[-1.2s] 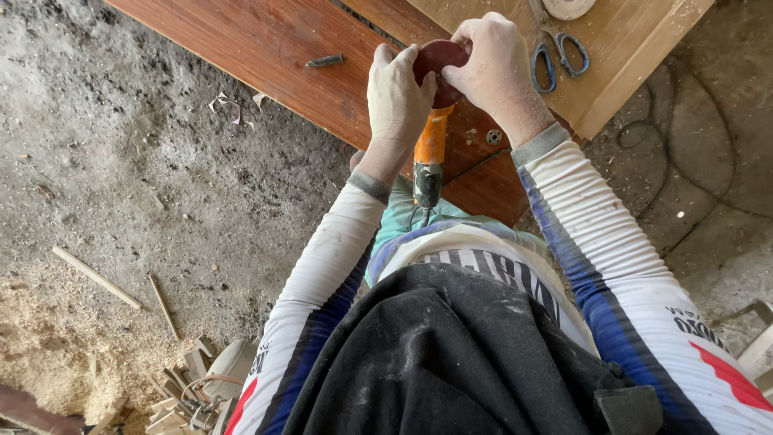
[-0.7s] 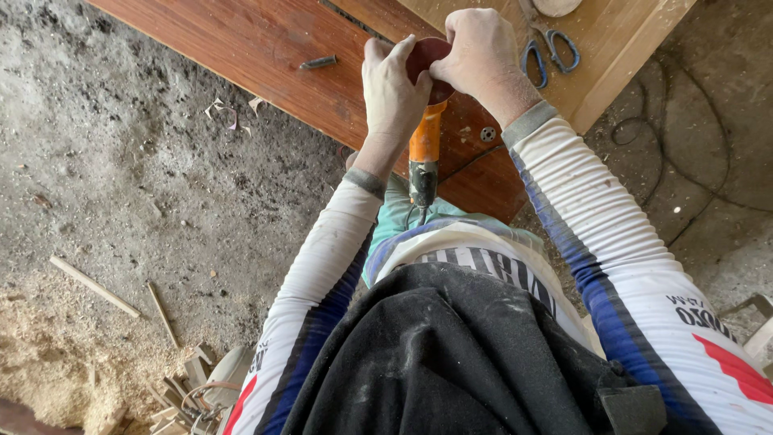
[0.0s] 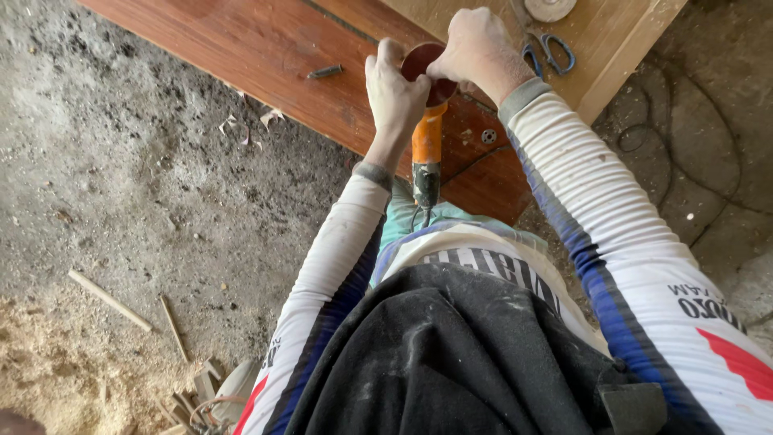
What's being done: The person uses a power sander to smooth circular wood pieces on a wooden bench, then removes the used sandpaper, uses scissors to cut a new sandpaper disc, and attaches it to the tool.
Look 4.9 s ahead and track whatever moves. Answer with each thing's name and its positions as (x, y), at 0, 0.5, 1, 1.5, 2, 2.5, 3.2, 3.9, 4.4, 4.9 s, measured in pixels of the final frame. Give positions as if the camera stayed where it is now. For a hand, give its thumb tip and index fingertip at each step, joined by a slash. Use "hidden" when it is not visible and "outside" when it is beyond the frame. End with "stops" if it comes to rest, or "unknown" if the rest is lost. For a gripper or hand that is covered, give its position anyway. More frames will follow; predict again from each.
orange angle grinder: (426, 141) (427, 143) (426, 137) (426, 144) (423, 147) (433, 160) (436, 92) (435, 91) (449, 87) (448, 89)
dark red sandpaper disc: (429, 74) (431, 77) (432, 70) (433, 78) (429, 83) (436, 86) (445, 82) (447, 86) (461, 81) (465, 77)
round metal lock nut: (489, 137) (487, 142) (448, 75) (421, 85) (426, 84) (416, 84) (434, 83) hidden hidden (454, 77)
left hand: (417, 81)/(402, 61) (419, 79)/(409, 54) (421, 76)/(413, 49) (428, 79)/(418, 47) (429, 78)/(421, 49) (462, 102)/(418, 84) (464, 92)/(422, 78) (463, 95)/(422, 79) (465, 91)/(433, 79) (471, 103)/(430, 76)
right hand: (433, 74)/(460, 62) (489, 154)/(488, 130) (459, 85)/(463, 79) (436, 97)/(430, 88) (435, 74)/(439, 48) (424, 69)/(421, 66) (450, 74)/(456, 49) (449, 68)/(442, 61) (476, 70)/(450, 74) (464, 82)/(460, 68)

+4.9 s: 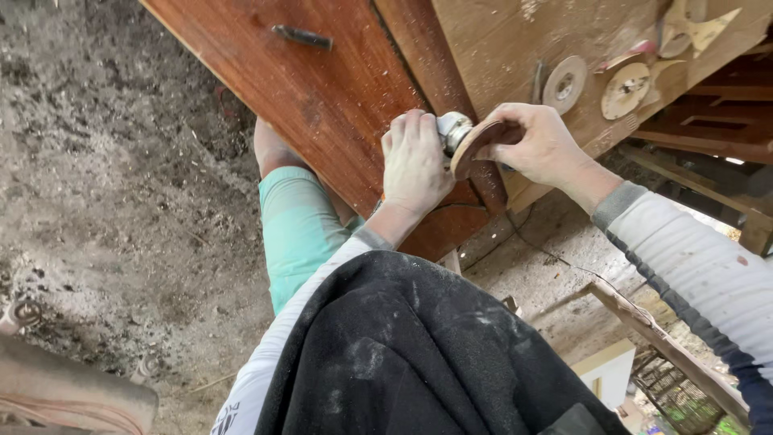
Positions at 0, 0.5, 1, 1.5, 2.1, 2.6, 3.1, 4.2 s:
orange angle grinder: (447, 139) (440, 132) (441, 139) (439, 132) (437, 135) (421, 127) (435, 126) (431, 126)
dark red sandpaper disc: (481, 149) (471, 139) (470, 150) (465, 145) (463, 148) (453, 133) (454, 132) (462, 130)
round metal lock nut: (479, 153) (472, 145) (474, 154) (471, 147) (469, 151) (453, 135) (454, 135) (461, 134)
left hand: (462, 165)/(436, 116) (460, 158)/(430, 118) (469, 158)/(434, 120) (460, 156)/(434, 119) (473, 163)/(432, 117) (458, 151)/(419, 105) stops
right hand: (478, 154)/(478, 134) (470, 146)/(469, 124) (484, 141)/(474, 137) (491, 135)/(479, 128) (482, 137)/(471, 129) (458, 137)/(465, 109) (440, 128)/(452, 100) (464, 133)/(470, 107)

